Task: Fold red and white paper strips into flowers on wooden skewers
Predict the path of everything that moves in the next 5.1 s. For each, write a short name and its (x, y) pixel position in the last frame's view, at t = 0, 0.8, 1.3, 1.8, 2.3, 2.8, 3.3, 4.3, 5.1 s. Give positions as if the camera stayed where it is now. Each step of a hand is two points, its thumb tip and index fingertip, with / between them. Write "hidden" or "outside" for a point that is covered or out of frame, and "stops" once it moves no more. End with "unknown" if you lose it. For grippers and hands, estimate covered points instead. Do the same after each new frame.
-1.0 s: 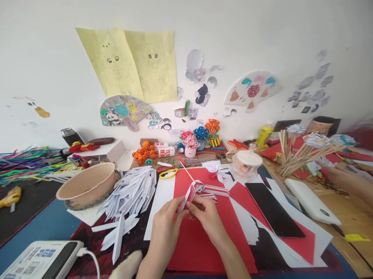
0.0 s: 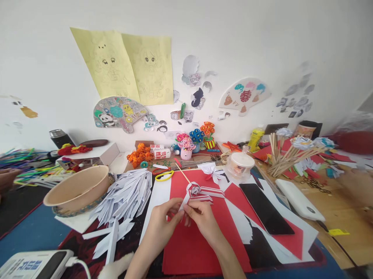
bunch of red and white folded paper strips: (186, 206) (189, 201) (188, 195) (189, 195) (190, 196) (187, 197) (188, 197) (186, 195) (192, 197)
left hand: (183, 211)/(187, 206) (195, 196)/(196, 194) (192, 197)/(193, 196) (192, 197)/(193, 197) (192, 198)/(192, 198) (187, 193)/(182, 202) (180, 188)/(172, 199) (176, 185)/(171, 195) (192, 195)/(190, 201)
right hand: (183, 204)/(184, 220) (190, 202)/(184, 205) (186, 201)/(181, 202) (186, 201)/(182, 201) (188, 202)/(183, 205) (194, 200)/(192, 197) (202, 204)/(198, 195) (203, 200)/(201, 203) (196, 199)/(199, 203)

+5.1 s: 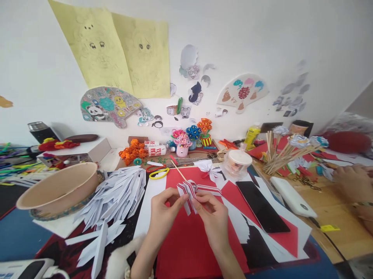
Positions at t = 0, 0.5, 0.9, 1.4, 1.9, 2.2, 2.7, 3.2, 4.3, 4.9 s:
bunch of red and white folded paper strips: (189, 198) (189, 199) (190, 200) (191, 201) (187, 200) (187, 200) (190, 199) (192, 201) (197, 196) (204, 194)
left hand: (189, 196)/(186, 202) (190, 196)/(189, 199) (186, 192)/(183, 198) (187, 196)/(186, 200) (186, 197)/(185, 202) (187, 196)/(187, 200) (191, 195)/(188, 199) (195, 199)/(192, 204) (195, 199)/(193, 201) (198, 200)/(196, 207)
right hand: (193, 199)/(196, 204) (191, 200)/(189, 194) (198, 197)/(192, 190) (200, 198)/(193, 194) (192, 201)/(185, 197) (191, 200)/(184, 196) (192, 198)/(185, 193) (195, 198)/(186, 202) (202, 196)/(199, 192) (207, 195)/(203, 193)

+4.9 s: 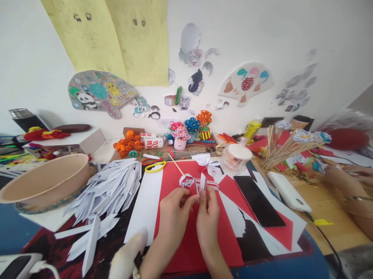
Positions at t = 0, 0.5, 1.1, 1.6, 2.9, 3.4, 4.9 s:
bunch of red and white folded paper strips: (200, 189) (199, 191) (195, 192) (197, 187) (196, 190) (196, 194) (194, 198)
left hand: (195, 195)/(192, 202) (192, 192)/(191, 203) (190, 191)/(188, 202) (193, 197)/(195, 200) (197, 195)/(193, 182) (191, 190)/(190, 195) (193, 202)/(194, 191)
right hand: (204, 190)/(200, 187) (202, 188)/(199, 185) (198, 193)/(195, 189) (197, 192)/(194, 188) (199, 193)/(197, 186) (202, 191)/(198, 188) (187, 200)/(183, 202)

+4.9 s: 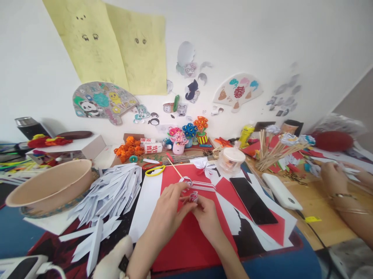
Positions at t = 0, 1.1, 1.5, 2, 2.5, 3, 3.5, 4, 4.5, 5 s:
bunch of red and white folded paper strips: (192, 198) (195, 199) (237, 202) (241, 204) (217, 196) (211, 195) (206, 198) (200, 199) (196, 199) (196, 195)
stack of red and white folded paper strips: (203, 186) (203, 186) (210, 185) (214, 182) hidden hidden hidden hidden hidden hidden
left hand: (191, 202)/(191, 191) (192, 204)/(199, 185) (201, 185)/(205, 188) (210, 182)/(211, 186) (220, 203)/(214, 205) (209, 202)/(206, 203) (206, 199)/(202, 202) (201, 197)/(196, 200) (196, 195)/(191, 197) (190, 195)/(186, 197)
right hand: (186, 200)/(182, 203) (187, 204)/(186, 212) (226, 202)/(222, 200) (231, 207)/(226, 202) (210, 200)/(204, 200) (202, 198)/(196, 196) (201, 198)/(194, 198) (193, 200)/(188, 198) (197, 197)/(196, 212) (200, 190)/(195, 203)

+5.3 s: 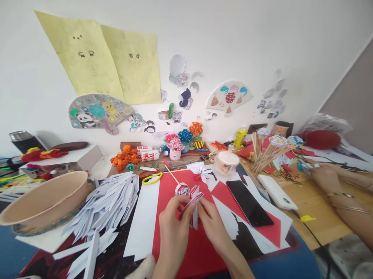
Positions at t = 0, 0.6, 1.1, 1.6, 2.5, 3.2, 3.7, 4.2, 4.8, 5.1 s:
bunch of red and white folded paper strips: (193, 204) (194, 207) (194, 204) (193, 206) (206, 183) (242, 210) (226, 176) (223, 173) (225, 188) (222, 195)
white paper flower: (198, 169) (198, 169) (198, 169) (198, 169) (198, 169) (206, 168) (203, 167) (208, 174) (206, 179) (204, 186)
left hand: (193, 204)/(192, 206) (191, 205)/(193, 209) (192, 202)/(190, 208) (195, 203)/(192, 206) (181, 189)/(179, 184) (201, 171)/(200, 169) (201, 169)/(197, 166) (201, 172)/(201, 175) (199, 188)/(199, 194) (198, 191)/(198, 199)
right hand: (195, 198)/(186, 206) (198, 207)/(187, 213) (192, 206)/(185, 203) (195, 207)/(183, 205) (203, 177)/(200, 185) (238, 205)/(233, 212) (224, 178)/(222, 189) (211, 174)/(213, 177) (213, 192)/(213, 193) (211, 199)/(208, 194)

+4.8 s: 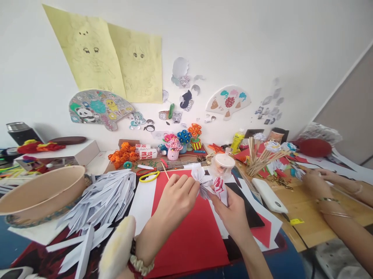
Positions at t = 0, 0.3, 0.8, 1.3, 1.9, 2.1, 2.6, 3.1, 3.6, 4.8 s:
bunch of red and white folded paper strips: (220, 188) (216, 195) (207, 201) (219, 186) (198, 189) (197, 191) (206, 199) (217, 200) (211, 168) hidden
white paper flower: (202, 179) (199, 187) (194, 188) (187, 175) (196, 179) (196, 179) (202, 182) (207, 182) (206, 175) (212, 177)
left hand: (195, 187)/(195, 193) (194, 190)/(193, 198) (184, 187)/(187, 191) (178, 179)/(180, 181) (185, 186)/(188, 187) (183, 187)/(188, 187) (190, 178)/(193, 180) (189, 162)/(191, 164) (195, 170)/(197, 173) (204, 172)/(207, 174)
right hand: (208, 191)/(209, 193) (206, 199)/(203, 194) (202, 204)/(201, 206) (210, 186)/(211, 185) (194, 193)/(194, 184) (198, 195)/(194, 190) (213, 201)/(201, 194) (217, 198)/(211, 195) (205, 171)/(208, 161) unknown

